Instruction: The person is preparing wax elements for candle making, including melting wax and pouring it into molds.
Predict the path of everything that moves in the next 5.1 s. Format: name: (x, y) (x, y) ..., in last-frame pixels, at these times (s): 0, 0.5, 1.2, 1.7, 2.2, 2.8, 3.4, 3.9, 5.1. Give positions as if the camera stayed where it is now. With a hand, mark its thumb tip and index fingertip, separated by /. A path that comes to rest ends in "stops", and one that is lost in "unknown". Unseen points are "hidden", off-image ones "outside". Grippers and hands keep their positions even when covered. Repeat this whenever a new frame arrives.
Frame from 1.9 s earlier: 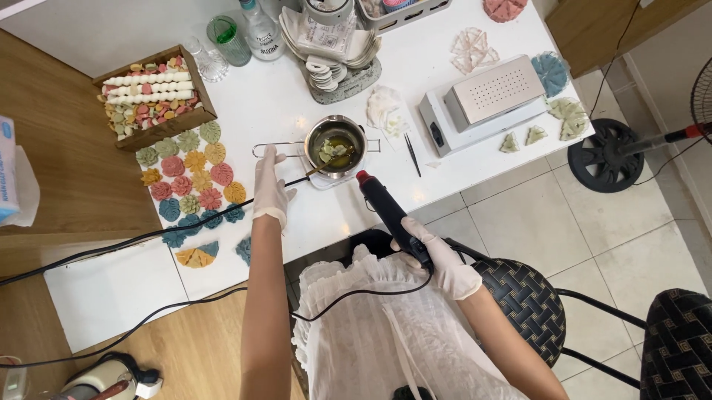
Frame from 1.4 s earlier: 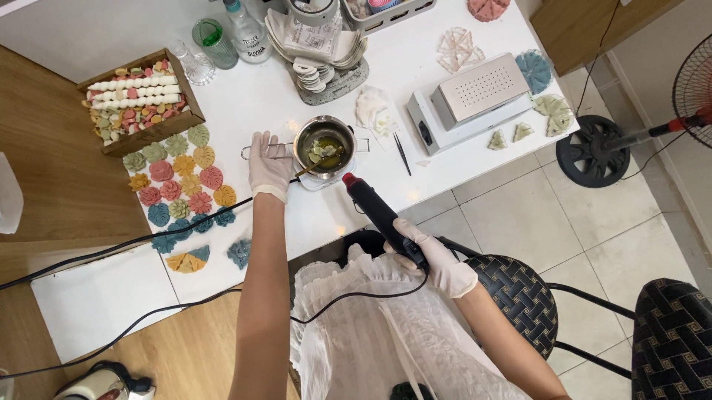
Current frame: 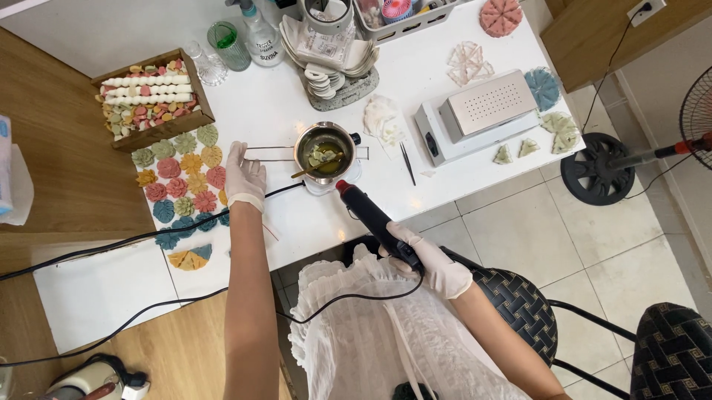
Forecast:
left hand: (236, 145)/(241, 142) (198, 163)/(207, 159) (212, 165)/(202, 155) (207, 179)/(269, 172) (236, 180)/(266, 175) (240, 176)/(256, 170) (236, 172)/(241, 167) (244, 164)/(243, 165) (255, 168)/(254, 163)
right hand: (394, 222)/(387, 255) (394, 219)/(387, 249) (397, 219)/(392, 246) (392, 228)/(390, 259) (394, 223)/(391, 253) (398, 220)/(391, 251) (396, 225)/(389, 256) (389, 225)/(390, 256) (392, 227)/(387, 235)

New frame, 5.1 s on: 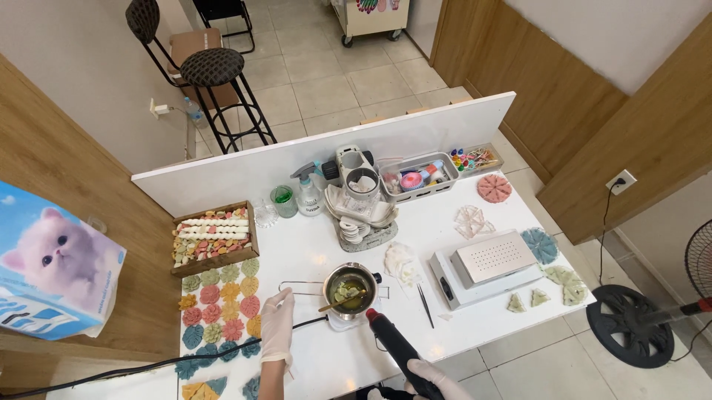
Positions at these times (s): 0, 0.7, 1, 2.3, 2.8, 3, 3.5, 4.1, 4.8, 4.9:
left hand: (290, 296)/(289, 292) (296, 295)/(298, 286) (291, 291)/(298, 286) (335, 294)/(325, 280) (317, 294)/(302, 282) (316, 288)/(285, 269) (295, 267)/(292, 269) (278, 266)/(289, 263) stops
right hand: (413, 360)/(409, 369) (415, 353)/(419, 382) (416, 350)/(420, 381) (420, 350)/(421, 382) (421, 352)/(423, 383) (422, 350)/(420, 383) (428, 352)/(425, 383) (423, 357)/(420, 389) stops

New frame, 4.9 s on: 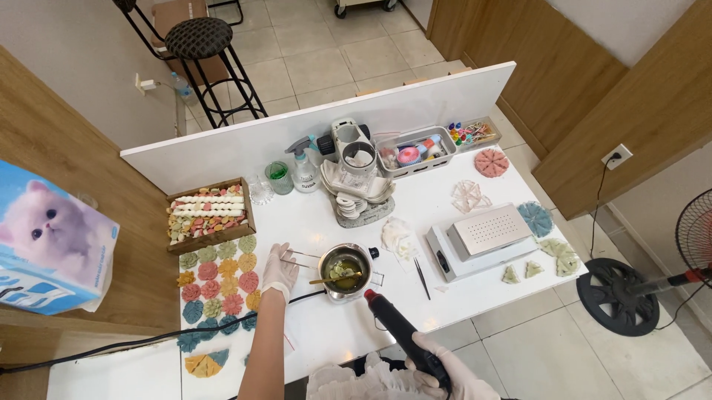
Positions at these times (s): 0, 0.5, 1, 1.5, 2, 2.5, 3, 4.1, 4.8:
black heat gun with red nozzle: (405, 336) (411, 331) (409, 333) (406, 323) (399, 299) (370, 291) (372, 277) (395, 295) (412, 326)
left hand: (275, 245)/(287, 243) (272, 245)/(284, 242) (286, 258)/(281, 247) (288, 251)/(286, 245) (293, 246)/(291, 240) (293, 245)/(292, 240) (296, 247)/(293, 241) (290, 249)/(292, 241) (286, 255)/(288, 246)
right hand: (416, 337)/(416, 367) (423, 329)/(415, 349) (417, 332)/(419, 363) (420, 323)/(414, 346) (408, 299)/(408, 327) (384, 284)/(376, 310) (383, 271)/(377, 289) (409, 293)/(404, 315) (428, 314)/(426, 347)

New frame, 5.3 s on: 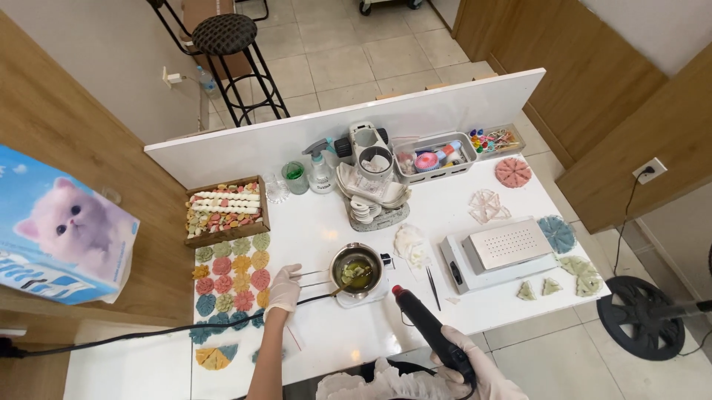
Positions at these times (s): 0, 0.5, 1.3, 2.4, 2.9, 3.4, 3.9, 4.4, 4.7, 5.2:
black heat gun with red nozzle: (432, 330) (427, 347) (432, 350) (402, 337) (375, 316) (371, 296) (360, 280) (373, 271) (370, 275) (310, 334)
left hand: (292, 283)/(296, 265) (326, 329)/(334, 317) (368, 332)/(370, 323) (376, 331)/(379, 341) (374, 344)/(380, 350) (356, 328)/(360, 334) (343, 326)/(351, 331) (345, 322)/(353, 327) (339, 313)/(347, 319) (318, 320)/(323, 321)
right hand: (449, 329)/(439, 358) (445, 342)/(436, 376) (447, 351)/(439, 383) (417, 338)/(415, 372) (388, 316)/(384, 339) (378, 313)/(372, 313) (370, 293)/(366, 297) (384, 283)/(380, 285) (381, 287)/(377, 292) (308, 383)/(317, 341)

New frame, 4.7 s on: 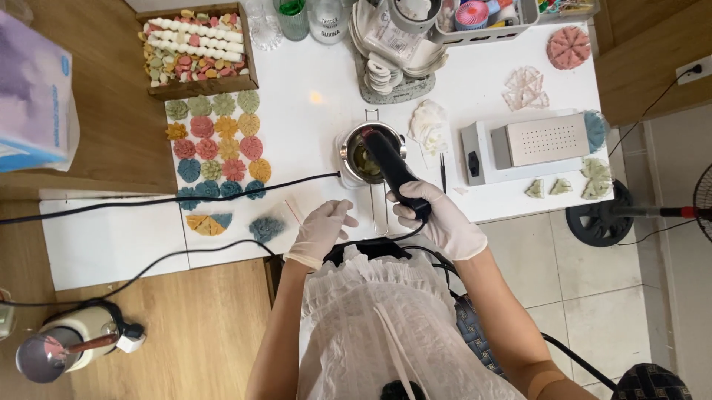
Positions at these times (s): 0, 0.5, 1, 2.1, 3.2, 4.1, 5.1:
black heat gun with red nozzle: (394, 171) (314, 224) (202, 335) (226, 349) stops
steel melting pot with wire handle: (373, 153) (373, 153) (373, 153) (373, 153) (368, 146) stops
crumpled white tissue: (428, 123) (428, 123) (428, 123) (418, 131) (394, 139) (371, 108) (334, 133)
left hand: (346, 204)/(350, 208) (320, 208)/(324, 207) (210, 331)/(201, 335) (347, 212)/(348, 212) (364, 188)/(383, 206) (348, 175)/(362, 205) (353, 175)/(363, 205)
right hand: (406, 189)/(398, 191) (316, 280)/(320, 231) (279, 323)/(268, 295) (419, 123)/(434, 106) (395, 143)/(400, 143) (372, 109)/(378, 110) (336, 136)/(348, 135)

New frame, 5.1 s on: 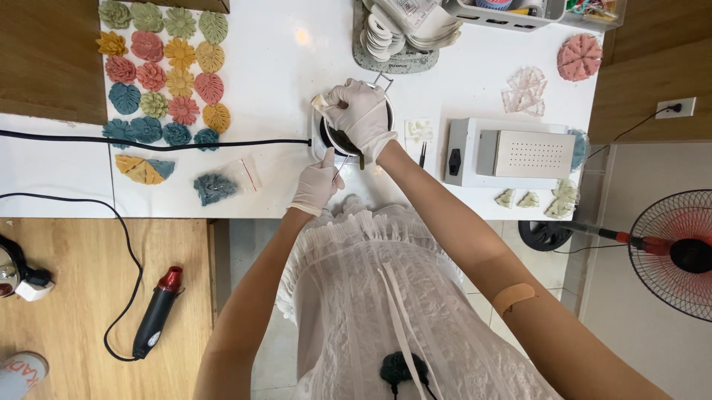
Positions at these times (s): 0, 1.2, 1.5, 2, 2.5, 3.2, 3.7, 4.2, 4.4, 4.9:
steel melting pot with wire handle: (356, 122) (352, 115) (350, 116) (282, 117) (250, 135) (248, 148) (240, 154) (241, 154) (240, 154) (226, 164)
crumpled white tissue: (322, 104) (362, 168) (356, 164) (392, 136) (356, 162) (386, 112) (364, 89) (371, 95) (367, 92) (326, 69)
left hand: (332, 152)/(337, 187) (334, 158)/(360, 182) (340, 164)/(356, 183) (279, 164)/(309, 193) (254, 184)/(288, 207) (250, 197)/(286, 222) (243, 203)/(280, 225) (245, 204)/(284, 225) (244, 205)/(283, 226) (235, 216)/(279, 233)
right hand: (323, 106)/(336, 108) (368, 175)/(371, 166) (363, 171)/(370, 160) (401, 140)/(403, 130) (358, 176)/(354, 161) (382, 120)/(386, 108) (358, 95)/(372, 90) (368, 101)/(377, 97) (367, 102)/(376, 99) (331, 83)/(329, 67)

